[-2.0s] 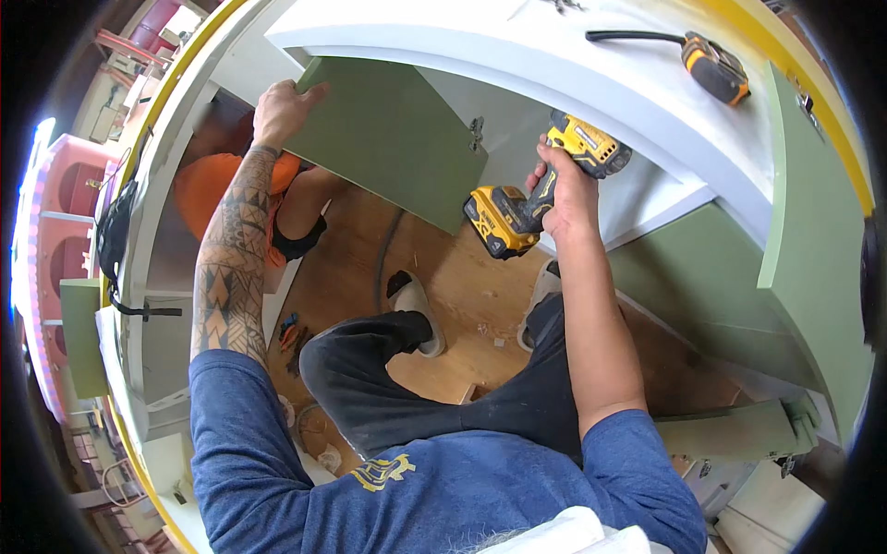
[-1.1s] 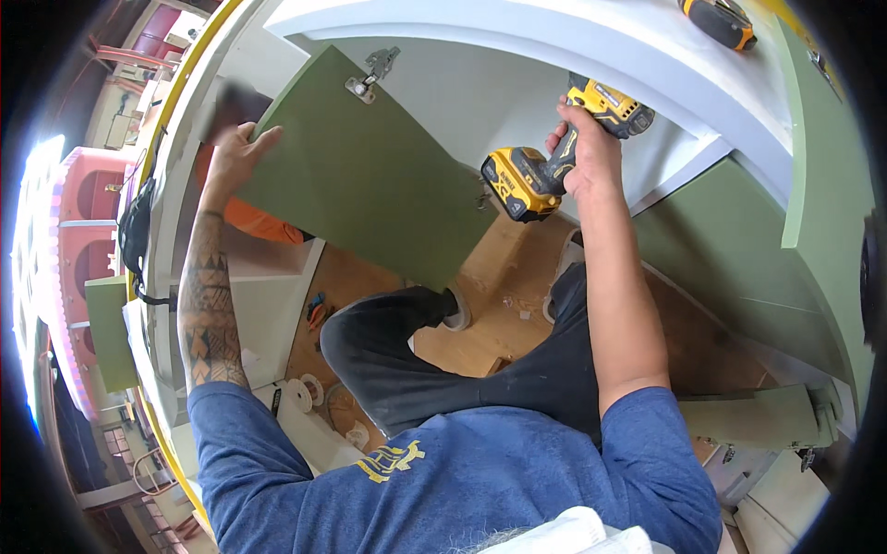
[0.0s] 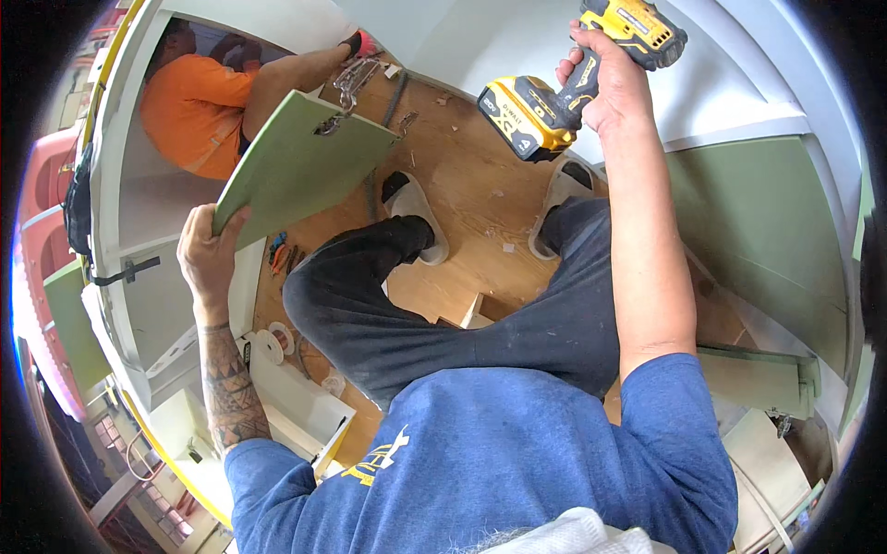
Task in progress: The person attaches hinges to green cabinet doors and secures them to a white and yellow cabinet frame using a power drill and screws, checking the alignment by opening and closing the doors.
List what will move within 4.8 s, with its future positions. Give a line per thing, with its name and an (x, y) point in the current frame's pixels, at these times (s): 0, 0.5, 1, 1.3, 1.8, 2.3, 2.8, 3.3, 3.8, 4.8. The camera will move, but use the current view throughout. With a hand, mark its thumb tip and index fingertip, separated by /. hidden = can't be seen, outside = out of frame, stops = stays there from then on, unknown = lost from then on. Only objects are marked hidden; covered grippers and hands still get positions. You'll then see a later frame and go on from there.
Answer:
yellow and black cordless drill: (593, 66) (592, 70) (591, 58) (590, 50) (570, 46) (567, 46) (569, 44) (583, 57) (582, 57) (572, 64)
green cabinet door with metal hinges: (302, 163) (313, 215) (283, 210) stops
left hand: (245, 205)/(225, 211) (260, 264)/(243, 261) (313, 292)/(291, 249) (529, 229)/(528, 225) (547, 212)/(544, 208) (506, 201)/(504, 194) (514, 201)/(511, 193) (431, 80)/(435, 87) (408, 74)/(404, 80) (402, 81)/(391, 82)
right hand: (573, 25)/(578, 22) (571, 29)/(573, 30) (560, 20)/(562, 16) (557, 20)/(554, 14) (532, 30)/(536, 25) (529, 32)/(535, 29) (532, 32)/(538, 28) (545, 47)/(551, 41) (545, 53)/(551, 46) (541, 55)/(540, 45)

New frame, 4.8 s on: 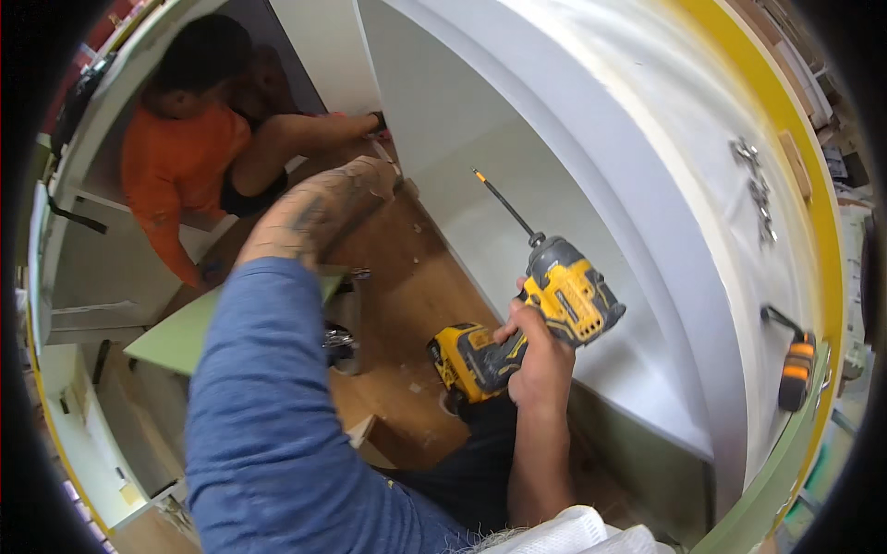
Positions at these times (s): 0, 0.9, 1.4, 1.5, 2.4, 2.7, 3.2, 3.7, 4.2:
yellow and black cordless drill: (541, 319) (525, 301) (528, 301) (529, 304) (528, 302) (530, 304) (529, 301) (531, 302) (524, 297)
green cabinet door with metal hinges: (194, 330) (250, 308) (262, 215) (266, 207) (286, 170) (293, 171) (297, 167) (295, 169) (304, 149)
left hand: (391, 197)/(380, 188) (206, 310)/(205, 282) (208, 176)/(204, 142) (217, 165)/(213, 132) (253, 122)/(245, 91) (255, 122)/(248, 89) (260, 118)/(253, 84) (259, 117)/(259, 77) (313, 43)/(299, 21)
right hand: (518, 301)/(524, 280) (515, 279)/(524, 268) (516, 271)/(522, 265) (517, 273)/(522, 268) (517, 273)/(525, 268) (520, 273)/(525, 271) (517, 273)/(524, 265) (517, 273)/(525, 266) (516, 272)/(517, 254)

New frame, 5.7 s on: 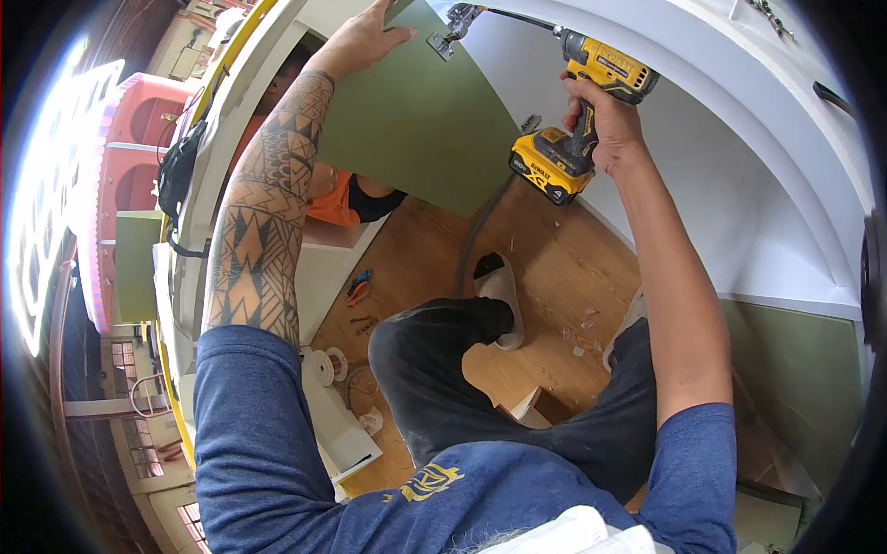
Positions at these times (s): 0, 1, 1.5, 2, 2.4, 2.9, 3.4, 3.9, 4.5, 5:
yellow and black cordless drill: (588, 108) (574, 101) (568, 97) (567, 96) (566, 95) (562, 92) (562, 96) (614, 159) (616, 184) (617, 189)
left hand: (405, 32)/outside (410, 34)/outside (403, 33)/outside (404, 34)/outside (401, 34)/outside (413, 29)/outside (417, 30)/outside (409, 33)/(389, 1) outside outside
right hand: (567, 78)/(565, 73) (551, 73)/(550, 67) (544, 72)/(544, 67) (543, 71)/(544, 67) (541, 69)/(545, 69) (537, 69)/(543, 67) (539, 69)/(541, 66) (590, 123)/(590, 124) (594, 150)/(599, 150) (595, 153)/(604, 149)

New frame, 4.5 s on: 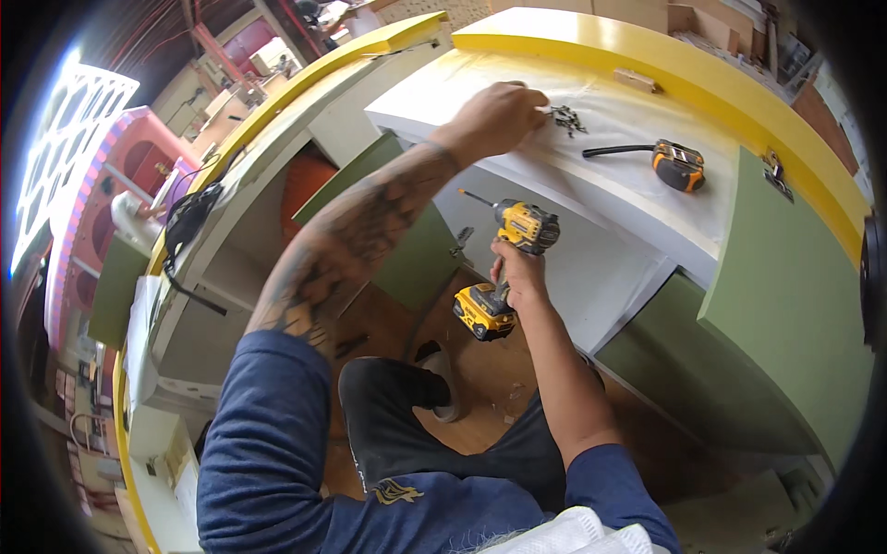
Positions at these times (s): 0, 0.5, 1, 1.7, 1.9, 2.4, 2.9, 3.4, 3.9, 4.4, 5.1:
yellow and black cordless drill: (510, 260) (512, 265) (522, 295) (531, 314) (533, 314) (533, 311) (538, 307) stops
green cabinet door with metal hinges: (395, 235) (395, 235) (395, 235) (395, 235) (395, 235) (395, 235) (359, 234) (366, 231) (369, 231) (371, 232) (375, 261)
small metal screw: hidden (538, 106) (510, 202) (493, 260) (495, 256) (492, 253) (499, 241) (503, 242) (497, 245) (497, 245) (493, 237)
left hand: (541, 114)/(540, 99) (526, 102)/(520, 97) (442, 253)/(446, 257) (488, 253)/(491, 255) (490, 250)/(493, 253) (487, 248)/(491, 250) (414, 301)/(393, 299) (419, 289)/(416, 289) (423, 290)/(421, 292) (421, 294)/(420, 292) (426, 308)/(419, 305)
right hand: (494, 239)/(498, 239) (496, 242)/(503, 239) (509, 277)/(509, 275) (525, 302)/(521, 302) (527, 302)/(523, 300) (527, 298)/(524, 297) (534, 293)/(530, 291) (538, 295)/(534, 293) (536, 297)/(532, 295) (534, 297)/(530, 295) (531, 289)/(527, 285)

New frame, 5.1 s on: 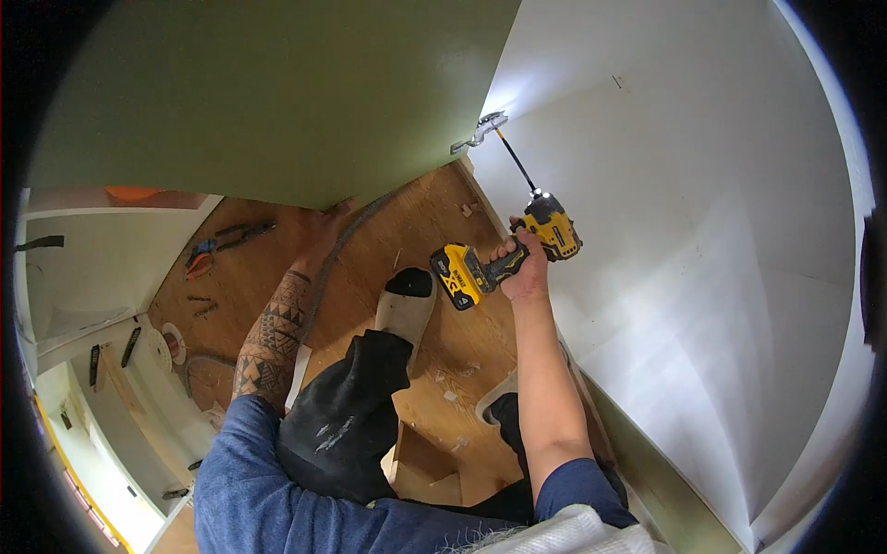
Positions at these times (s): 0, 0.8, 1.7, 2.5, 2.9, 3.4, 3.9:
green cabinet door with metal hinges: (284, 97) (293, 103) (306, 107) (304, 98) (301, 102) stops
left hand: (350, 197)/(341, 187) (352, 205)/(342, 189) (365, 209)/(359, 198) (364, 200)/(354, 192) (358, 209)/(349, 197) stops
right hand: (521, 225)/(514, 215) (522, 230)/(516, 220) (524, 233)/(523, 233) (527, 239)/(522, 233) (525, 238)/(520, 230) (522, 239)/(517, 232) (521, 241)/(520, 238)

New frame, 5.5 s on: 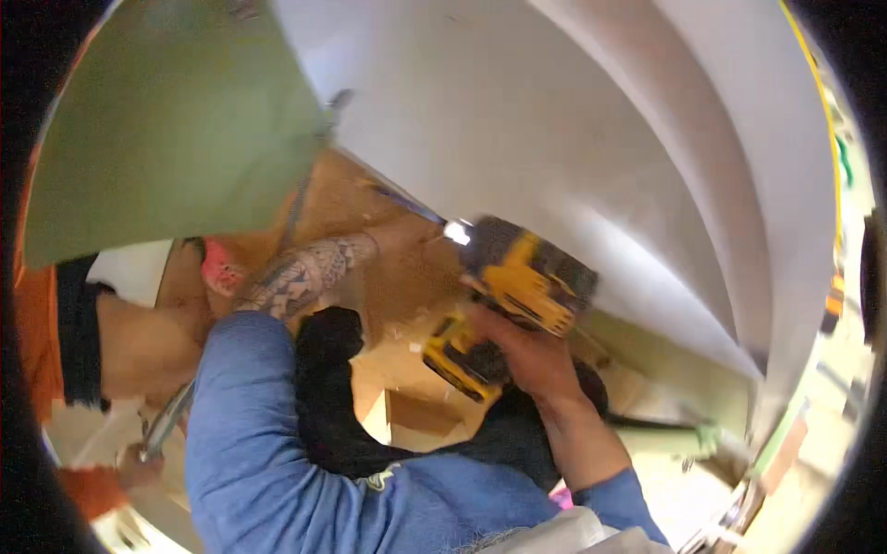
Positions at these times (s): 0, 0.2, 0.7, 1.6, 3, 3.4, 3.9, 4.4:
yellow and black cordless drill: (510, 298) (457, 290) (496, 294) (517, 241) (439, 87) (434, 84) (441, 83) (534, 198)
green cabinet door with metal hinges: (173, 138) (173, 138) (173, 138) (173, 138) (187, 101) (180, 103) (186, 103) (262, 118)
left hand: (422, 240)/(414, 237) (469, 250)/(466, 248) (499, 239)/(502, 235) (448, 257)/(457, 235) (184, 184)/(124, 205) (178, 189)/(127, 199) (184, 192)/(125, 205) (281, 244)/(250, 221)
right hand: (475, 309)/(475, 285) (440, 314)/(451, 279) (472, 335)/(477, 301) (487, 241)/(489, 226) (415, 51)/(415, 39) (405, 49)/(407, 41) (410, 49)/(413, 38) (515, 163)/(519, 156)

